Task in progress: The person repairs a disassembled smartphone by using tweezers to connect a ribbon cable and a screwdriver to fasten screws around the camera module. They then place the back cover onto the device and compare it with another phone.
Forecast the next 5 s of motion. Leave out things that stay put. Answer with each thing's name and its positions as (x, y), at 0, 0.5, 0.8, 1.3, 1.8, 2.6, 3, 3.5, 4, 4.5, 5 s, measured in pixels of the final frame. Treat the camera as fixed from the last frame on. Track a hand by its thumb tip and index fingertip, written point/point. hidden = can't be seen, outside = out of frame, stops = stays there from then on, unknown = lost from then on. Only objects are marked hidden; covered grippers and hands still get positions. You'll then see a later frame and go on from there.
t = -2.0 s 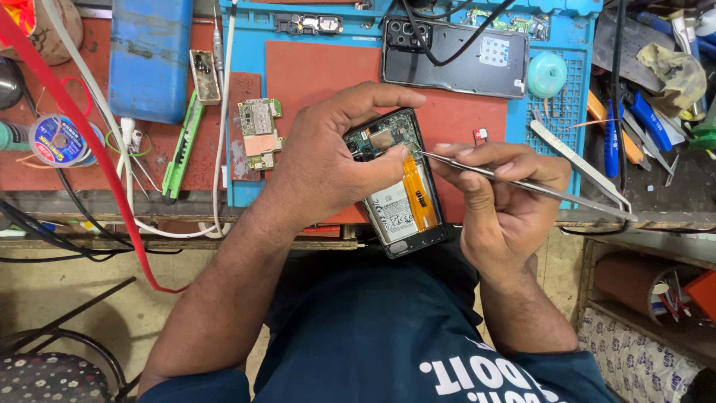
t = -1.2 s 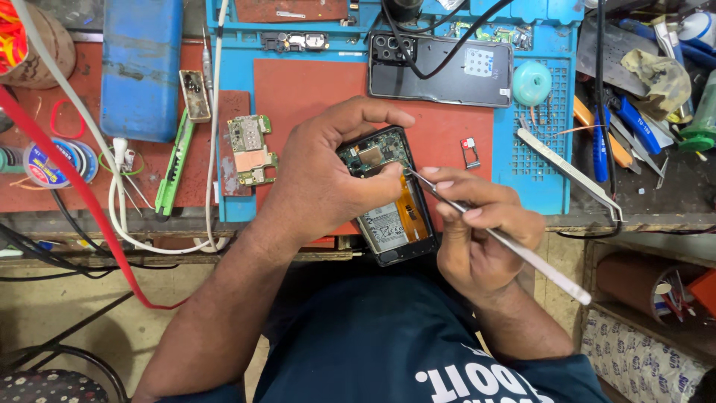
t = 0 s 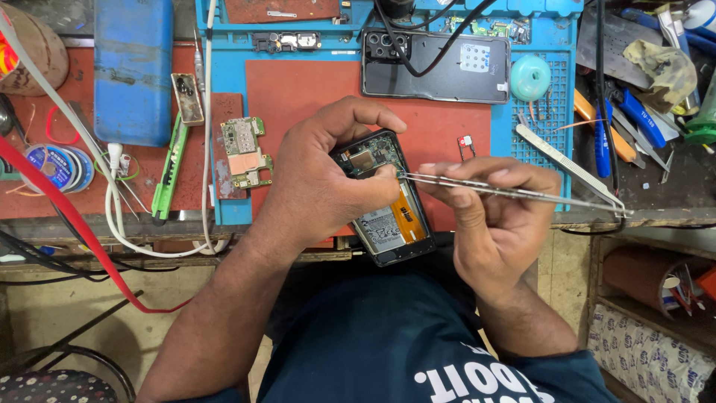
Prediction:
opened smartphone with orange ribbon cable: (384, 199) (387, 199) (385, 200) (385, 201) (386, 202) (384, 195) (382, 183) stops
straight metal tweezers: (515, 193) (529, 125) (526, 122) (531, 135) (528, 134) (525, 208) (480, 208) (474, 211) (471, 208) (467, 211) (465, 222)
left hand: (387, 172)/(394, 135) (390, 174)/(399, 135) (390, 174)/(401, 131) (390, 177)/(402, 132) (391, 176)/(400, 135) (387, 168)/(389, 130) (371, 152)/(358, 114) (369, 153)/(358, 115) (365, 153)/(355, 121) (365, 152)/(354, 119) (366, 152)/(352, 124)
right hand: (459, 190)/(495, 180) (462, 153)/(493, 129) (461, 149)/(490, 128) (461, 153)/(495, 137) (462, 153)/(492, 132) (468, 194)/(510, 191) (428, 183)/(465, 184) (422, 182)/(459, 186) (420, 185)/(456, 184) (418, 187)/(455, 186) (410, 196)/(444, 197)

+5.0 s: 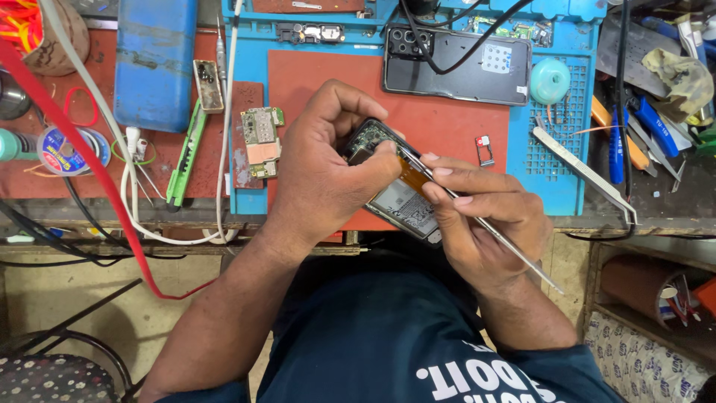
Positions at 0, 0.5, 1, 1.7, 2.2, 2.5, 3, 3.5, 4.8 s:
opened smartphone with orange ribbon cable: (398, 182) (402, 184) (404, 184) (410, 192) (414, 201) (425, 231) (424, 234) (406, 252) (370, 285)
straight metal tweezers: (483, 222) (522, 209) (511, 201) (639, 208) (499, 236) (517, 224) (519, 230) (489, 229) (611, 164)
left hand: (388, 147)/(377, 119) (385, 144)/(373, 113) (389, 143)/(375, 114) (388, 145)/(373, 111) (413, 187)/(407, 127) (432, 225)/(426, 180) (441, 232)/(426, 198) (415, 248)/(409, 207) (370, 256)/(389, 206)
right hand: (429, 194)/(465, 195) (462, 182)/(507, 185) (458, 181)/(493, 181) (564, 174)/(547, 158) (451, 231)/(435, 219) (457, 222)/(456, 199) (451, 237)/(460, 224) (431, 246)/(441, 236) (471, 136)/(485, 132)

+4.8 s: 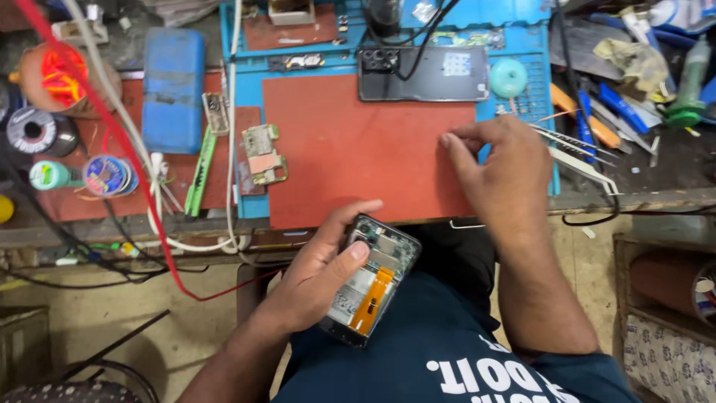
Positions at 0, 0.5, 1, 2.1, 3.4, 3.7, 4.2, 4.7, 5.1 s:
opened smartphone with orange ribbon cable: (367, 280) (372, 295) (358, 276) (385, 257) (341, 218) (345, 221) (365, 193) (396, 188) (390, 210)
left hand: (363, 251)/(377, 207) (386, 284)/(380, 271) (372, 282)/(365, 270) (402, 268)/(397, 234) (391, 224)/(379, 217) (400, 225)/(387, 218) (423, 187)/(412, 166) (430, 161)/(410, 152) (416, 168)/(404, 163)
right hand: (445, 136)/(457, 131) (441, 141)/(453, 139) (438, 263)/(431, 254) (418, 263)/(408, 239) (434, 237)/(429, 241) (432, 241)/(428, 247) (445, 198)/(472, 153) (447, 191)/(449, 153) (438, 201)/(432, 164)

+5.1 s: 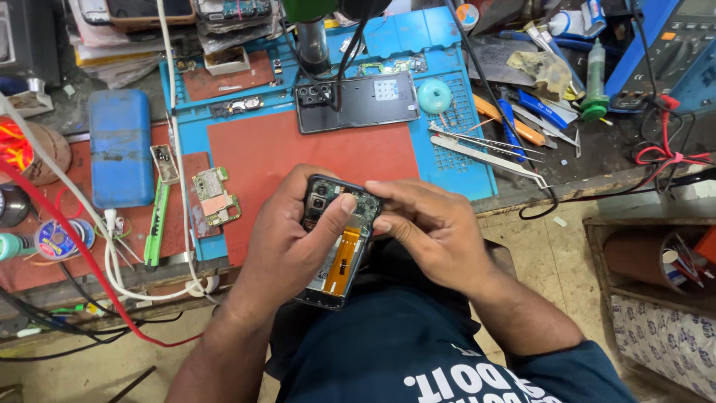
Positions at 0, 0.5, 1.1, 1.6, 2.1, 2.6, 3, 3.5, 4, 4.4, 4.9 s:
opened smartphone with orange ribbon cable: (336, 241) (334, 204) (355, 187) (350, 186) (348, 174) stops
black motherboard cover with white patterned backing: hidden hidden hidden hidden hidden outside (270, 179) (338, 263) (355, 263) stops
left hand: (350, 199)/(341, 195) (299, 184)/(286, 176) (313, 260)/(289, 209) (312, 241)/(292, 194) (323, 279)/(244, 214) (309, 321)/(238, 267) (255, 284)/(283, 230) (320, 273)/(317, 227) (335, 286)/(326, 233) (336, 290)/(331, 240) (337, 293)/(331, 243)
right hand: (382, 225)/(372, 192) (349, 267)/(367, 187) (382, 229)/(352, 166) (381, 220)/(353, 161) (323, 232)/(301, 164) outside (302, 221)/(293, 196) (379, 286)/(369, 274) (369, 269)/(374, 244) stops

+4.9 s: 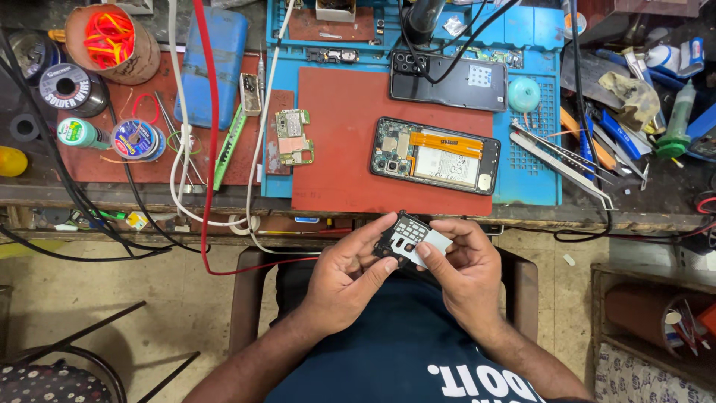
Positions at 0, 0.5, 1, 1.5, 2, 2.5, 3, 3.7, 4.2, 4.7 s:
black motherboard cover with white patterned backing: (412, 241) (411, 240) (409, 240) (393, 231) (399, 217) (427, 154) (403, 150) (374, 99) hidden hidden
left hand: (391, 265)/(395, 216) (389, 264)/(393, 215) (384, 265)/(384, 216) (374, 249)/(377, 205) (350, 267)/(344, 222) (357, 261)/(363, 235) (367, 262)/(375, 248) (375, 262)/(383, 250) (359, 261)/(368, 249) (342, 261)/(346, 251)
right hand: (425, 249)/(432, 227) (422, 249)/(429, 225) (425, 246)/(432, 220) (390, 260)/(412, 217) (391, 240)/(431, 182) (409, 182)/(418, 126) (394, 190)/(395, 132) (370, 130)/(370, 74) outside (370, 134)/(351, 75)

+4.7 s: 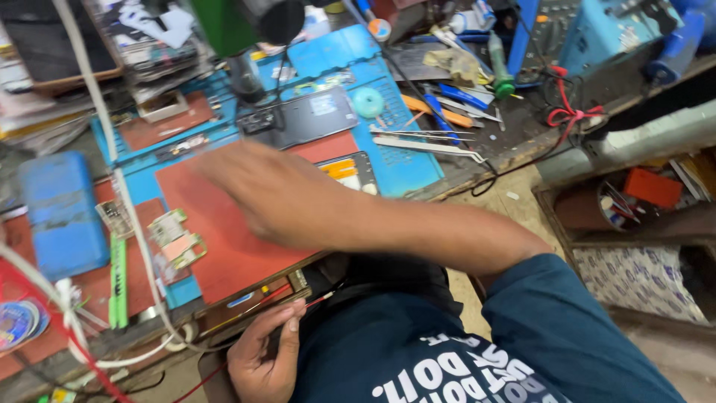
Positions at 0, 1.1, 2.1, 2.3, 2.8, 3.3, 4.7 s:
black motherboard cover with gray flap: hidden hidden hidden hidden hidden (469, 41) (308, 200)
crumpled yellowish rag with gray sheet: (453, 65) (569, 48) (461, 128) stops
left hand: (293, 321)/(292, 311) (216, 387)/(221, 362) (362, 338)/(353, 333) (341, 335)/(333, 331) (328, 332)/(321, 327) (332, 327)/(325, 321) (277, 294)/(241, 254)
right hand: (252, 200)/(203, 162) (612, 23)/(606, 34) (469, 83)/(437, 73) (463, 103)/(430, 83) (480, 117)/(447, 78) (491, 45)/(496, 26) (316, 233)/(294, 198)

